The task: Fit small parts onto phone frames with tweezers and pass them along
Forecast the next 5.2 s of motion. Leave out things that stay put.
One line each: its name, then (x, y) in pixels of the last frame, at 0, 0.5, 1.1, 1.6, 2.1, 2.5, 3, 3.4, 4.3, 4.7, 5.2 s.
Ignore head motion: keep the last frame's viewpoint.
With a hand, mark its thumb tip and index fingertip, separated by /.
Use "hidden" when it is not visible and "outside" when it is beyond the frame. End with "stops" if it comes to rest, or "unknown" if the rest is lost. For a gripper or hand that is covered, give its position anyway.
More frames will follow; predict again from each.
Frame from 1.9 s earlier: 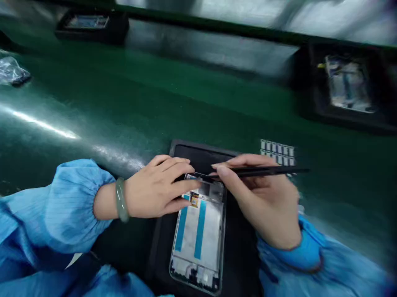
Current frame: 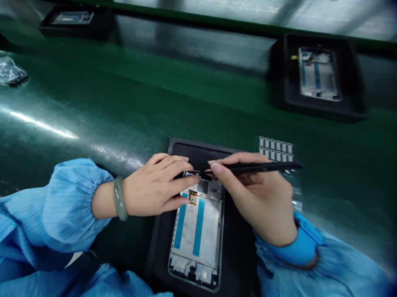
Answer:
black tweezers: (252, 167) (253, 171) (254, 176) (248, 187) (267, 179) (257, 175) (260, 174) (261, 175) (259, 186) (255, 178) (259, 190)
left hand: (190, 199)/(198, 180) (190, 199)/(198, 180) (191, 200)/(198, 179) (191, 200)/(198, 178) (192, 200)/(198, 179) (192, 200)/(200, 179) (193, 201)/(201, 180) (194, 202)/(202, 180) (195, 204)/(203, 182) (194, 202)/(201, 183) (196, 206)/(203, 185)
right hand: (214, 164)/(220, 162) (215, 166)/(220, 164) (213, 169)/(218, 166) (210, 174)/(210, 171) (220, 170)/(226, 166) (216, 168)/(221, 166) (218, 167)/(223, 166) (218, 168)/(224, 166) (213, 175)/(218, 173) (214, 169)/(221, 170) (219, 175)/(223, 177)

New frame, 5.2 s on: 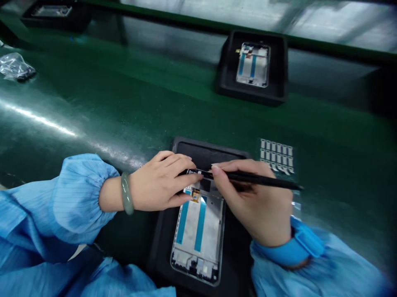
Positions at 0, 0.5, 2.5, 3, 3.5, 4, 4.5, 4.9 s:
black tweezers: (252, 178) (252, 174) hidden hidden outside (352, 205) (368, 208) (389, 220)
black tray with phone frame: (202, 218) (202, 218) (129, 67) (149, 11) stops
black tray with phone frame: (252, 67) (252, 67) (252, 67) (252, 67) (238, 50) (211, 146) (197, 211) (197, 211)
small part with white tab: hidden hidden hidden hidden hidden (283, 197) (282, 199) (298, 209)
left hand: (195, 196)/(201, 177) (195, 198)/(203, 179) (153, 100)/(149, 92) (181, 84)/(194, 71) (196, 81)/(195, 82) (178, 186)/(177, 184) outside/(286, 248) (287, 243)/(281, 220)

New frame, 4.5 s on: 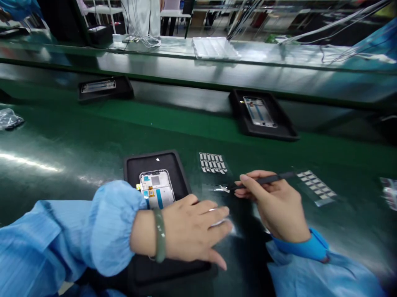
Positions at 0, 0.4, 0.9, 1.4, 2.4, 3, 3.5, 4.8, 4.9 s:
black tweezers: (261, 181) (259, 183) (221, 183) (179, 156) (166, 158) (174, 154) (172, 157) stops
small part with white tab: (221, 189) (223, 191) (186, 181) (154, 173) (150, 174) hidden hidden hidden hidden
left hand: (235, 272)/(227, 225) (225, 219)/(220, 203) (175, 204)/(175, 203) (148, 193)/(146, 175) (148, 194)/(151, 181) stops
right hand: (237, 175)/(245, 174) (241, 174)/(247, 176) (191, 184)/(199, 183) (163, 156)/(170, 154) (152, 160)/(160, 158) (158, 157)/(163, 152) (155, 161)/(159, 159) stops

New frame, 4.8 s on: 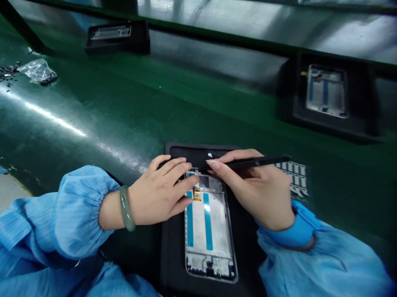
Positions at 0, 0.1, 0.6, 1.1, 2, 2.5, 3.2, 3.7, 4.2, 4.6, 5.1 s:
black tweezers: (244, 163) (245, 163) (248, 171) (245, 179) (244, 170) (238, 161) (239, 163) (237, 170) (245, 164) (239, 170) outside
right hand: (211, 162)/(219, 161) (211, 162)/(219, 162) (210, 166)/(216, 166) (207, 172)/(210, 171) (210, 165)/(212, 164) (208, 160)/(214, 159) (209, 162)/(212, 161) (209, 163)/(212, 164) (212, 161)/(217, 162) (209, 166)/(213, 166) outside

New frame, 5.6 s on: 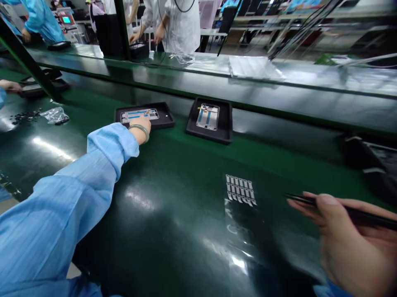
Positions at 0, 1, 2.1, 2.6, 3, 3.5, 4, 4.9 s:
black tweezers: (347, 213) (291, 207) (293, 204) (289, 195) (262, 187) (236, 180) (216, 174) (210, 189)
black tray with phone frame: (144, 116) (131, 101) stops
black tray with phone frame: (210, 119) (200, 136) (180, 232) stops
small part with white tab: hidden hidden (259, 205) (247, 199) (224, 191) (203, 184) (186, 178) (181, 189)
left hand: (154, 132)/(152, 125) (182, 154)/(183, 153) (257, 241)/(256, 217) (239, 204)/(234, 196) unknown
right hand: (309, 193)/(325, 202) (271, 194)/(284, 200) (275, 196)/(280, 195) (264, 182)/(268, 184) unknown

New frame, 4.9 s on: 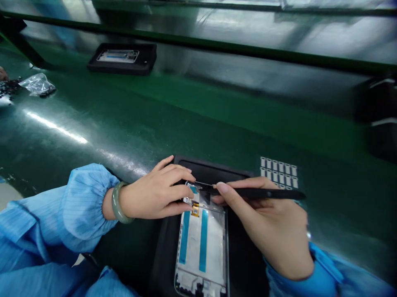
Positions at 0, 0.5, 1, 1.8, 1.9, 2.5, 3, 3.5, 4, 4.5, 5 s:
black tweezers: (257, 193) (258, 193) (256, 193) (268, 187) (258, 184) (249, 184) (244, 183) (253, 187) (243, 195) (255, 189) (250, 190)
left hand: (192, 206)/(191, 199) (192, 206)/(191, 198) (192, 207)/(193, 198) (190, 200)/(199, 194) (190, 200)/(199, 193) unknown
right hand: (220, 181)/(224, 188) (221, 182)/(224, 188) (219, 181)/(223, 188) (225, 178)/(232, 176) (220, 177)/(228, 175) (215, 178)/(221, 177) (212, 176)/(217, 176) (213, 181)/(219, 178) (210, 183)/(211, 183) (217, 182)/(223, 179) (213, 182)/(218, 180)

